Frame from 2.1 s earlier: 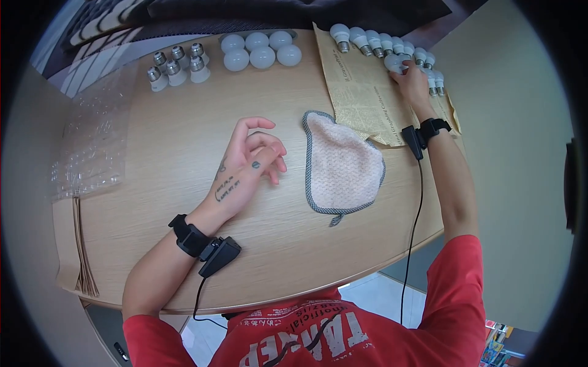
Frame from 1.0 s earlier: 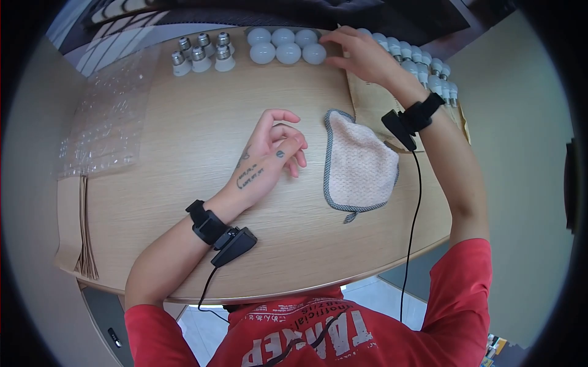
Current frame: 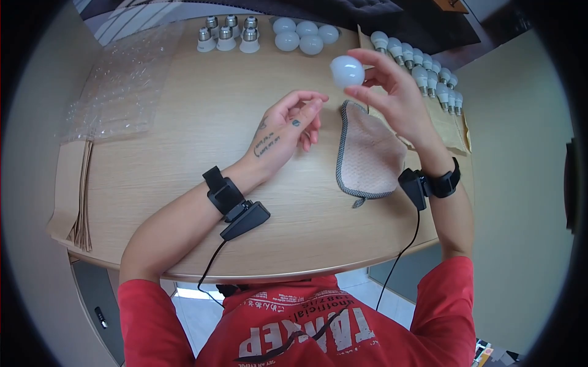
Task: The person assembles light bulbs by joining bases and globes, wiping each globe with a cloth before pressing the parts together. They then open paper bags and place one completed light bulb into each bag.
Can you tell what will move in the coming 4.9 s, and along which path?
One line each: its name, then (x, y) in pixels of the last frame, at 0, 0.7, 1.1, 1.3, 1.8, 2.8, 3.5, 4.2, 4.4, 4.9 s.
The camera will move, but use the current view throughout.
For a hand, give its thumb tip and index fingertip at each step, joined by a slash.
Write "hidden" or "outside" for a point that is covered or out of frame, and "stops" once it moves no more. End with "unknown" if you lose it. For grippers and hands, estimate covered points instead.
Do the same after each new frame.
pink cloth with striped trim: (369, 154) (366, 137) (376, 136) (379, 128) (338, 152) (352, 155) (351, 156) (349, 152) (359, 155) (387, 143)
white bulb globe: (347, 72) (319, 103) (321, 105) (322, 107) (326, 115) (334, 129) hidden hidden (330, 111) (335, 120)
left hand: (318, 103)/(324, 105) (320, 107)/(321, 115) (322, 108)/(322, 119) (323, 111)/(322, 120) (322, 126)/(329, 123) (329, 151)/(333, 146) (330, 154)/(334, 149) (336, 147)/(335, 141) (335, 132)/(329, 133) (339, 129)/(333, 136)
right hand: (350, 90)/(350, 57) (348, 188)/(361, 184) (407, 110)/(393, 111) (422, 96)/(402, 93) (333, 111)/(324, 91) (349, 101)/(330, 118) (341, 108)/(323, 120) (349, 101)/(331, 109) (355, 107)/(352, 107) (343, 136)/(340, 98)

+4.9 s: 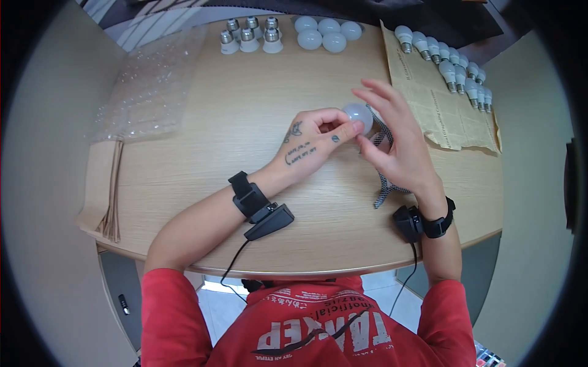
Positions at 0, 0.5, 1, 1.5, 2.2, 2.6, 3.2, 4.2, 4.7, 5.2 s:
white bulb globe: (357, 118) (385, 112) (393, 113) (406, 112) (425, 113) (416, 117) (412, 122) (434, 99) (495, 46) (436, 59)
white bulb base with metal screw: (272, 42) (272, 42) (279, 42) (282, 58) (345, 98) (354, 107) (362, 117) (366, 118) (445, 68) hidden
left hand: (362, 128)/(357, 135) (323, 71)/(309, 68) (283, 42)/(278, 29) (294, 53)/(282, 44) (348, 80)/(345, 88) (361, 87)/(362, 97) (370, 96)/(365, 109) (368, 108)/(369, 108) (363, 111)/(364, 112) (363, 117)/(366, 116)

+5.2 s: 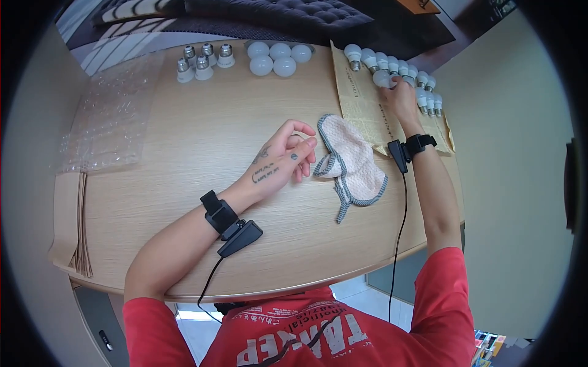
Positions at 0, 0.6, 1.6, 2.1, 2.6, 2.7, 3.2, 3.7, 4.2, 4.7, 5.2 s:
pink cloth with striped trim: (352, 162) (352, 162) (352, 162) (352, 162) (352, 162) (352, 162) (352, 162) (350, 175) (346, 146) (317, 161) (331, 187)
white bulb globe: (285, 66) (285, 66) (285, 66) (285, 66) (285, 68) (290, 72) (285, 95) (283, 103) (289, 101) hidden hidden
left hand: (312, 140)/(314, 138) (312, 140)/(315, 138) (311, 139)/(316, 139) (309, 138)/(312, 136) (291, 121)/(291, 119) (290, 121)/(290, 119) (277, 104)/(282, 103) (282, 110)/(285, 114) (289, 107)/(293, 114) (312, 133)/(316, 137) (326, 168)/(330, 165)
right hand: (385, 89)/(393, 80) (385, 87)/(397, 79) (357, 73)/(354, 59) (317, 66)/(310, 48) (294, 81)/(285, 57) (295, 82)/(288, 59) (289, 116)/(292, 79) (331, 147)/(350, 147) (366, 103)/(359, 109) (330, 125)/(311, 108) (323, 127)/(310, 134)

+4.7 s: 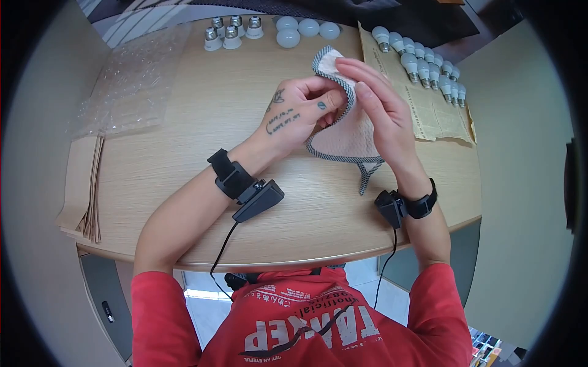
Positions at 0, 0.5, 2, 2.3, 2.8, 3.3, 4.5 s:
pink cloth with striped trim: (347, 124) (359, 154) (354, 150) (358, 150) (369, 172) (369, 178) (369, 178)
white bulb globe: hidden hidden (354, 105) (362, 107) (342, 81) (352, 101) (378, 94)
white bulb base with metal screw: (231, 39) (231, 39) (231, 39) (231, 39) (231, 39) (231, 39) (300, 58)
left hand: (344, 95)/(348, 101) (356, 132)/(360, 130) (350, 133)/(352, 123) (359, 133)/(351, 128) (346, 96)/(337, 104) (349, 102)/(339, 120) (301, 44)/(293, 51)
right hand: (363, 86)/(344, 70) (354, 91)/(340, 98) (361, 86)/(345, 100) (373, 81)/(354, 99) (360, 150)/(370, 151) (352, 123)/(355, 84) (358, 110)/(363, 84)

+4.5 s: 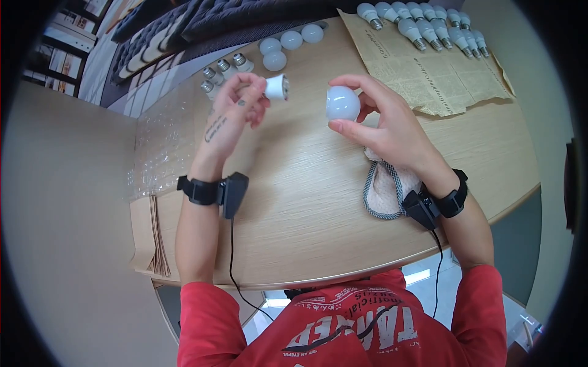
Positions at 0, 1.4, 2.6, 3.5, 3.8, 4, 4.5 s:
white bulb globe: (343, 105) (347, 125) (348, 104) (349, 114) (349, 114) (345, 109) (353, 39)
white bulb base with metal screw: (275, 88) (302, 102) (318, 110) (328, 119) (326, 120) (322, 116) (360, 73)
left hand: (262, 80)/(264, 85) (289, 100)/(311, 105) (297, 100)/(314, 104) (310, 110)/(325, 116) (310, 109)/(324, 117) (305, 104)/(321, 108) (327, 121)/(321, 108)
right hand: (336, 126)/(337, 92) (329, 138)/(310, 104) (337, 120)/(336, 77) (328, 140)/(334, 91) (332, 135)/(335, 91) (332, 132)/(338, 78) (352, 62)/(361, 27)

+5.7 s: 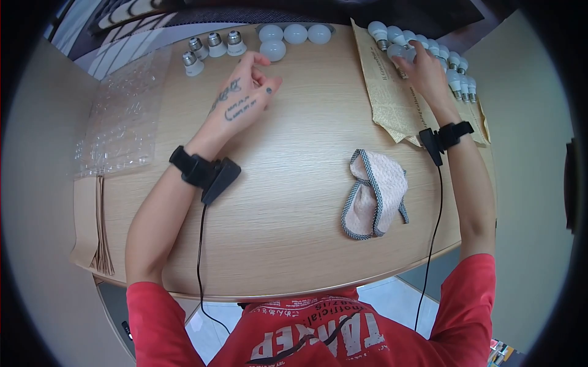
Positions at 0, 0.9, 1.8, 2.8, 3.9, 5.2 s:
pink cloth with striped trim: (375, 194) (371, 199) (381, 158) (369, 171) (362, 186) (354, 189)
white bulb globe: (273, 50) (275, 50) (344, 134) (359, 146) (360, 151) (348, 142)
left hand: (279, 79)/(266, 67) (285, 60)/(265, 40) (345, 164)/(341, 119) (351, 178)/(352, 174) (342, 181)/(347, 176) (328, 166)/(330, 145)
right hand: (397, 56)/(412, 43) (377, 168)/(384, 164) (442, 117)/(399, 111) (394, 128)/(369, 126) (377, 136)/(356, 136) (348, 162)/(343, 123)

